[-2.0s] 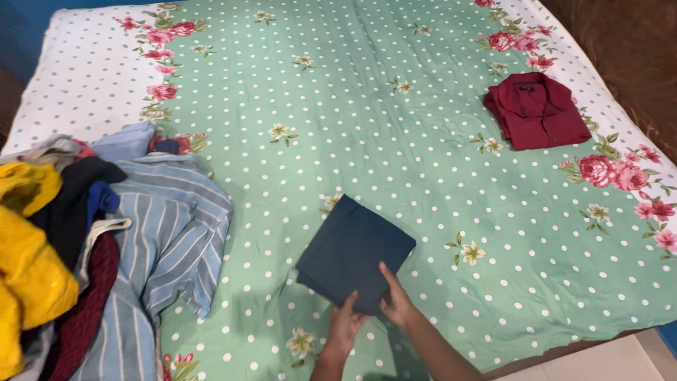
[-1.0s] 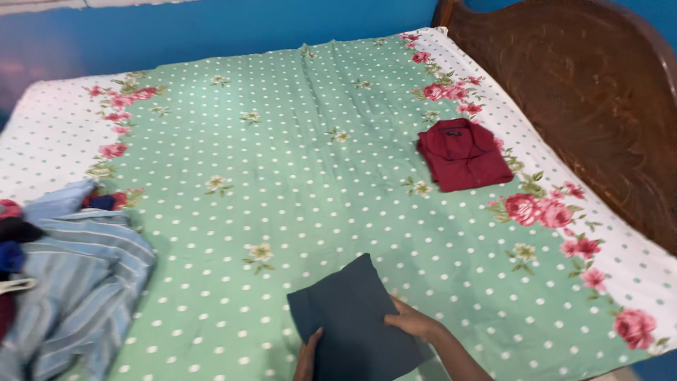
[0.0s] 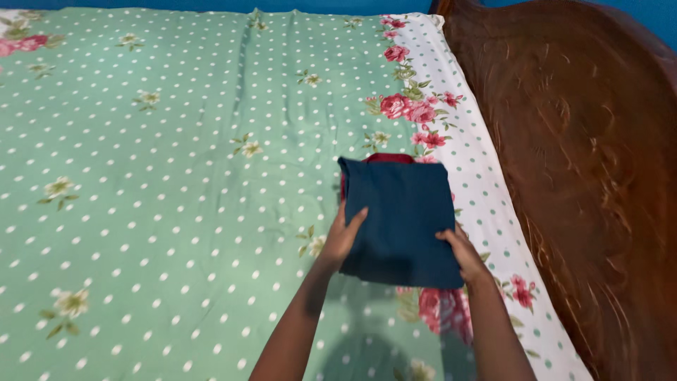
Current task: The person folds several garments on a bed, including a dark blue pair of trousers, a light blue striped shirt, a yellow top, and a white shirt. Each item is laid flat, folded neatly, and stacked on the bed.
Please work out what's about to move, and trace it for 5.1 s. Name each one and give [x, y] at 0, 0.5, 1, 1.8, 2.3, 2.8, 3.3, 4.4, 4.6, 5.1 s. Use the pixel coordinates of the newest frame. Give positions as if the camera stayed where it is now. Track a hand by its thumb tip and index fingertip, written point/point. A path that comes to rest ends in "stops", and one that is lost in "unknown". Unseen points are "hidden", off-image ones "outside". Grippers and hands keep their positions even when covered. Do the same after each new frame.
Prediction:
dark blue folded trousers: [400, 222] [389, 205] [397, 189] stops
left hand: [361, 214]/[351, 199] [356, 241]/[345, 225] [290, 356]/[292, 341] outside outside outside outside outside outside outside
right hand: [438, 236]/[435, 219] [444, 234]/[441, 226] [426, 321]/[419, 318] outside outside outside outside outside outside outside

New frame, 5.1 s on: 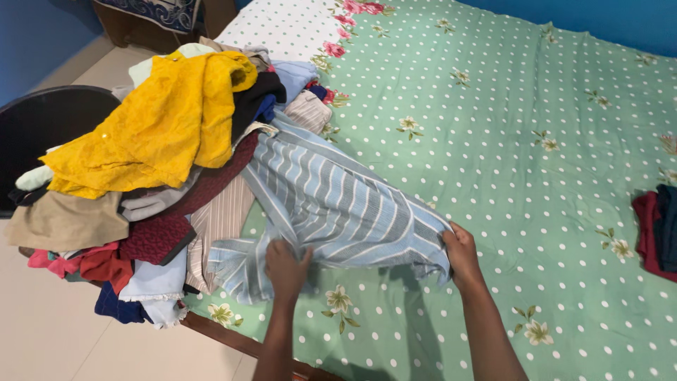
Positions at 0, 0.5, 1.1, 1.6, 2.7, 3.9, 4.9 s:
light blue striped shirt: [323, 212] [311, 224] [379, 262] [494, 319] [504, 265] [465, 304] [462, 299]
left hand: [304, 257]/[286, 246] [299, 246]/[292, 240] [482, 322]/[477, 304] [378, 299]/[337, 273] [357, 198]/[343, 165] [325, 307]/[324, 297] [416, 221]/[419, 201]
right hand: [440, 235]/[431, 229] [393, 292]/[400, 267] [474, 305]/[475, 295] outside outside outside [555, 293]/[571, 276]

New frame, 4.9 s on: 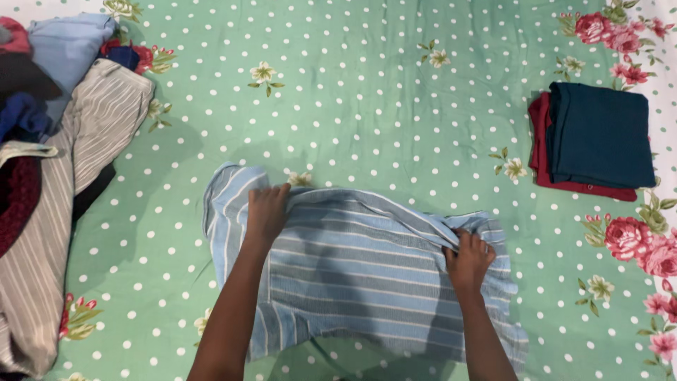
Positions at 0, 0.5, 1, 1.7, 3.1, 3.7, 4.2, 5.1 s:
light blue striped shirt: [365, 270] [352, 303] [346, 297] [349, 299] [359, 240] [359, 240] [370, 242] [375, 246]
left hand: [289, 210]/[286, 187] [261, 354]/[245, 313] [250, 289]/[222, 261] [247, 376]/[246, 356] [270, 130]/[244, 114] [232, 308]/[200, 302] [237, 333]/[232, 329] [245, 370]/[249, 355]
right hand: [445, 250]/[458, 231] [441, 347]/[461, 317] [430, 351]/[447, 336] [459, 357]/[457, 360] [476, 187]/[480, 180] [469, 308]/[505, 302] [498, 358]/[501, 354] [535, 380]/[539, 366]

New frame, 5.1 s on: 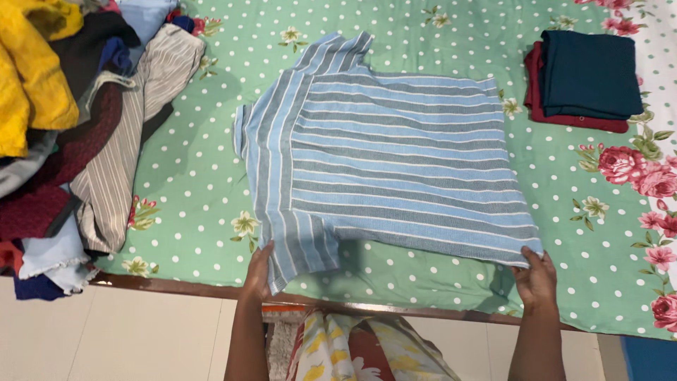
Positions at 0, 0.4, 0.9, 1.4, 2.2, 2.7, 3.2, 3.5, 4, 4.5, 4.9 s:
light blue striped shirt: [381, 164] [375, 174] [381, 166] [358, 167] [367, 141] [369, 145] [363, 145] [362, 141] [358, 154] [358, 154] [367, 144]
left hand: [272, 247]/[274, 244] [272, 267]/[271, 265] [258, 197]/[250, 198] [227, 167]/[221, 167] [279, 76]/[265, 64] [311, 45]/[295, 48] [281, 49]/[281, 53] [268, 16]/[270, 19] [310, 47]/[298, 30] [290, 149]/[276, 132] [269, 202]/[252, 204]
right hand: [522, 249]/[526, 241] [507, 258]/[505, 259] [498, 229]/[512, 232] [473, 217]/[483, 212] [480, 89]/[492, 92] [464, 79]/[471, 77] [479, 56]/[478, 60] [477, 40]/[473, 42] [438, 68]/[446, 53] [454, 157]/[472, 144] [474, 197]/[480, 203]

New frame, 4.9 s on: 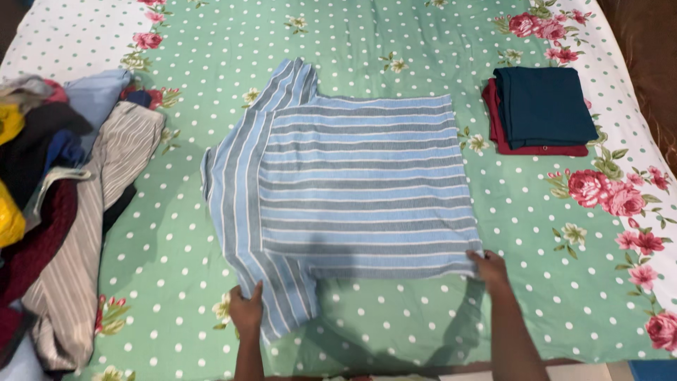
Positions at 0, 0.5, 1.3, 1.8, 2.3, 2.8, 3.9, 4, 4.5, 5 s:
light blue striped shirt: [349, 190] [348, 193] [339, 195] [334, 167] [328, 150] [332, 149] [331, 150] [330, 155] [334, 158] [330, 193]
left hand: [259, 284]/[241, 287] [267, 322]/[267, 316] [219, 294]/[235, 285] [212, 176]/[229, 175] [245, 157]/[235, 151] [232, 194]/[216, 195] [223, 204]/[221, 201] [225, 210]/[226, 209] [219, 203]/[219, 199] [200, 247]/[194, 238]
right hand: [467, 246]/[473, 249] [482, 272]/[477, 272] [487, 252]/[477, 251] [483, 191]/[470, 192] [446, 167]/[448, 164] [454, 190]/[468, 187] [465, 188]/[462, 187] [455, 201]/[451, 203] [461, 197]/[465, 192] [479, 235]/[479, 230]

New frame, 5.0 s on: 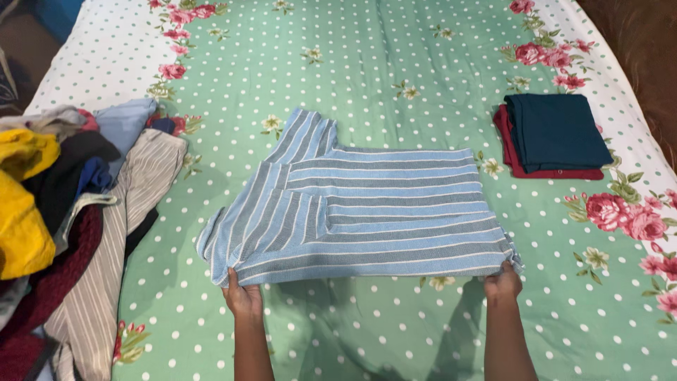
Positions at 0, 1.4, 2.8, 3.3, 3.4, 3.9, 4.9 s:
light blue striped shirt: [358, 216] [354, 205] [370, 249] [368, 259] [371, 258] [358, 256] [351, 259]
left hand: [230, 271]/[223, 261] [295, 146]/[277, 140] [280, 263]/[281, 255] [284, 283]/[273, 282] [288, 279]/[279, 275] [275, 259]/[266, 255] [264, 221]/[260, 212]
right hand: [507, 256]/[506, 251] [449, 158]/[452, 145] [499, 233]/[504, 228] [470, 248]/[494, 234] [415, 245]/[420, 230] [327, 251]/[336, 255] [467, 207]/[474, 204]

